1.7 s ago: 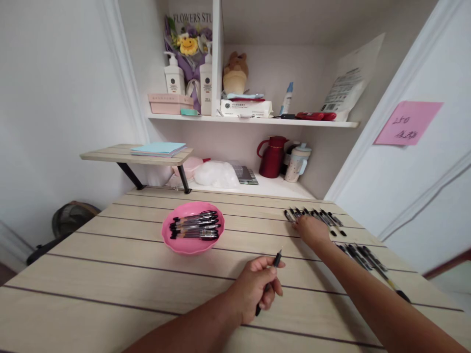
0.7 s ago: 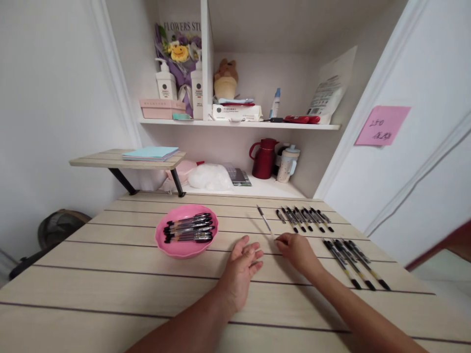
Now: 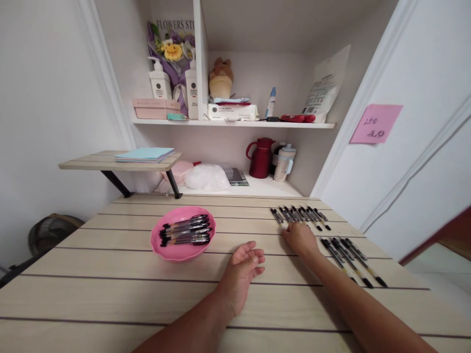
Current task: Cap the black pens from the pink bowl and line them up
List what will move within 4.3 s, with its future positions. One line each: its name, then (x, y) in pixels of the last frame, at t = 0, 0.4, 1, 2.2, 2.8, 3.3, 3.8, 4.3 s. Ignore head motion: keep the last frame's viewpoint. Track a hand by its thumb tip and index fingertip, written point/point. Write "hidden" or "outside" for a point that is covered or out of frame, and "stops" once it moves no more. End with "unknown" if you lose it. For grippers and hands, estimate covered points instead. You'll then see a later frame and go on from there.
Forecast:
clear and black pen cap: hidden hidden hidden hidden hidden hidden (283, 281) (298, 248)
left hand: (257, 258)/(256, 245) (257, 258)/(257, 246) (259, 259)/(258, 247) (261, 261)/(260, 249) (185, 247)/(188, 237) unknown
right hand: (285, 231)/(287, 235) (287, 231)/(289, 235) (285, 228)/(289, 234) (263, 270)/(266, 281) (258, 281)/(261, 290) (256, 281)/(263, 294) (277, 254)/(278, 269) (293, 242)/(291, 244)

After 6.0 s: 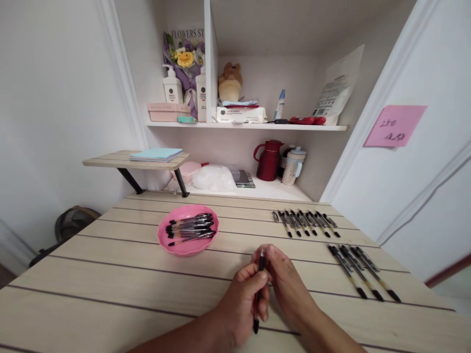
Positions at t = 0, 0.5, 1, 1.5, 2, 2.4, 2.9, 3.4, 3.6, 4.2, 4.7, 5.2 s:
left hand: (266, 272)/(266, 281) (263, 267)/(268, 276) (261, 265)/(266, 276) (262, 266)/(266, 277) (259, 267)/(264, 270) (261, 269)/(265, 271) (260, 268)/(265, 271) stops
right hand: (270, 250)/(259, 263) (271, 249)/(262, 254) (269, 250)/(259, 254) (267, 252)/(262, 256) (278, 241)/(282, 239) (286, 229)/(282, 228) (295, 220)/(292, 220) (282, 218)/(278, 219) (282, 218)/(279, 219) (282, 227)/(280, 229) (286, 228)/(283, 232) (289, 243)/(289, 247)

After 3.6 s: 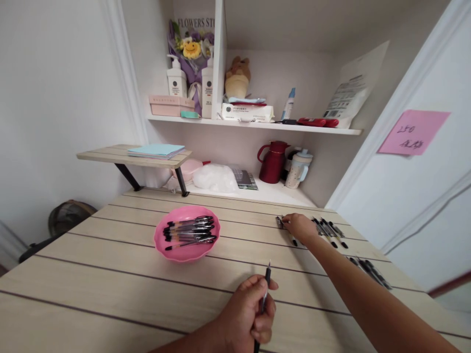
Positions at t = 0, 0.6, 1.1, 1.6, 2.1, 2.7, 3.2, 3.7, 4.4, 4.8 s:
black gel pen: (263, 308) (263, 308) (263, 308) (263, 308) (264, 308) (264, 309) (264, 308) (263, 307) (273, 235) (281, 229)
left hand: (267, 282)/(273, 287) (266, 283)/(273, 289) (268, 284)/(273, 289) (267, 283)/(274, 289) (267, 282)/(273, 289) (267, 281)/(273, 289) (267, 280)/(273, 289) (263, 277)/(269, 282) (242, 257)/(249, 254) (245, 260)/(253, 258)
right hand: (286, 224)/(283, 224) (287, 234)/(284, 236) (292, 236)/(288, 240) (294, 253)/(294, 256) (283, 232)/(286, 235) (282, 223)/(288, 230) (281, 228)/(286, 230) (283, 229)/(288, 235) (279, 249)/(279, 255) (286, 240)/(286, 241)

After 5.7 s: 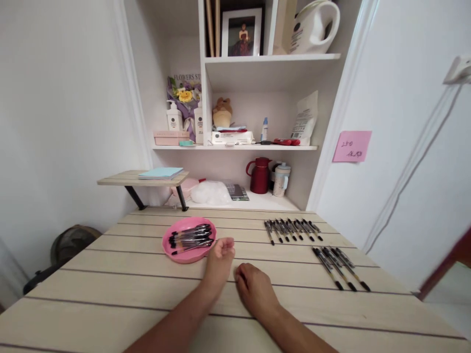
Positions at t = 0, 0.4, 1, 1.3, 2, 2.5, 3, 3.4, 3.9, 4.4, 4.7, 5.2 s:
black gel pen: hidden hidden hidden hidden (196, 234) (235, 266) (242, 277) (239, 275) (241, 280) (241, 280) (242, 282) (248, 285)
clear and black pen cap: hidden hidden hidden hidden (205, 232) (236, 240) (245, 253) (245, 251) (251, 256) (252, 256) (252, 256) (257, 256)
left hand: (233, 250)/(232, 242) (187, 233)/(190, 227) (190, 229)/(194, 226) (189, 232)/(193, 231) (199, 250)/(199, 251) (235, 247)/(234, 250) (245, 264)/(243, 266) (244, 262)/(242, 266) (249, 265)/(252, 276) (249, 264)/(253, 274) (250, 265)/(252, 275) (259, 270)/(261, 266)
right hand: (242, 275)/(238, 280) (269, 246)/(272, 252) (271, 240)/(270, 242) (266, 241)/(271, 245) (252, 277)/(252, 281) (267, 238)/(273, 243) (272, 239)/(272, 240) (261, 235)/(262, 245) (248, 251)/(251, 263) (251, 250)/(253, 261) (251, 250)/(251, 262) (258, 249)/(251, 264)

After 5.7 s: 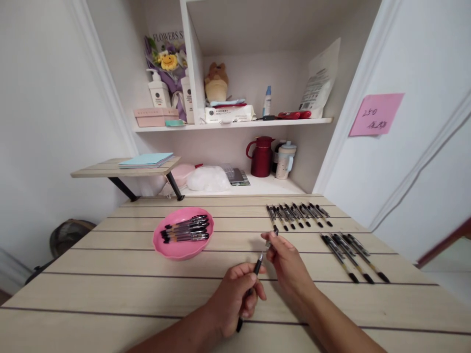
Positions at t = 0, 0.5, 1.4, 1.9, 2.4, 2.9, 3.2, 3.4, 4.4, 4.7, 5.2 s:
black gel pen: (251, 289) (249, 292) (255, 297) (252, 299) (252, 297) (250, 298) (249, 297) (248, 301) (249, 301) (248, 308) (246, 308)
clear and black pen cap: (271, 237) (300, 241) (322, 249) stops
left hand: (260, 274)/(264, 272) (258, 277)/(264, 272) (264, 277)/(271, 282) (262, 275)/(268, 282) (262, 275)/(266, 282) (261, 275)/(263, 281) (261, 274)/(263, 281) (261, 276)/(264, 282) (258, 271)/(267, 272) (260, 276)/(266, 278) (260, 276)/(264, 278)
right hand: (271, 234)/(263, 239) (296, 245)/(293, 238) (273, 259)/(273, 271) (264, 258)/(263, 268) (268, 257)/(260, 263) (263, 260)/(259, 266) (264, 258)/(259, 263) (261, 259)/(257, 270) (262, 264)/(253, 261) (263, 260)/(260, 266) (316, 265)/(314, 261)

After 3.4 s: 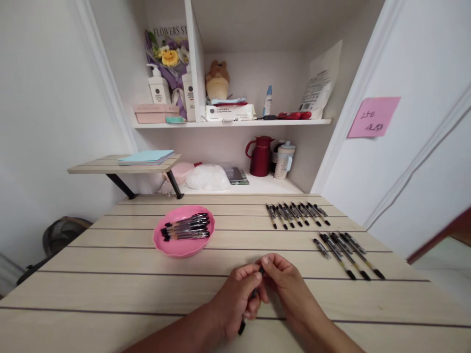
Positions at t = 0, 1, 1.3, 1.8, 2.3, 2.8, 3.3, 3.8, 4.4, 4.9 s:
black gel pen: (251, 298) (251, 297) (251, 304) (249, 305) (251, 305) (251, 305) (251, 305) (251, 304) (254, 279) (328, 260)
left hand: (264, 273)/(266, 279) (260, 268)/(268, 269) (263, 273)/(268, 275) (262, 273)/(266, 275) (265, 276)/(269, 278) (266, 276)/(270, 278) (266, 277)/(270, 279) (266, 277)/(270, 280) (248, 258)/(248, 251) (256, 264)/(262, 259)
right hand: (264, 257)/(259, 267) (264, 261)/(255, 258) (266, 257)/(263, 263) (316, 262)/(313, 258) (334, 260)/(333, 263) (333, 260)/(336, 263) (328, 255)/(336, 264) (330, 255)/(338, 263) (267, 307)/(269, 317) (341, 276)/(344, 286)

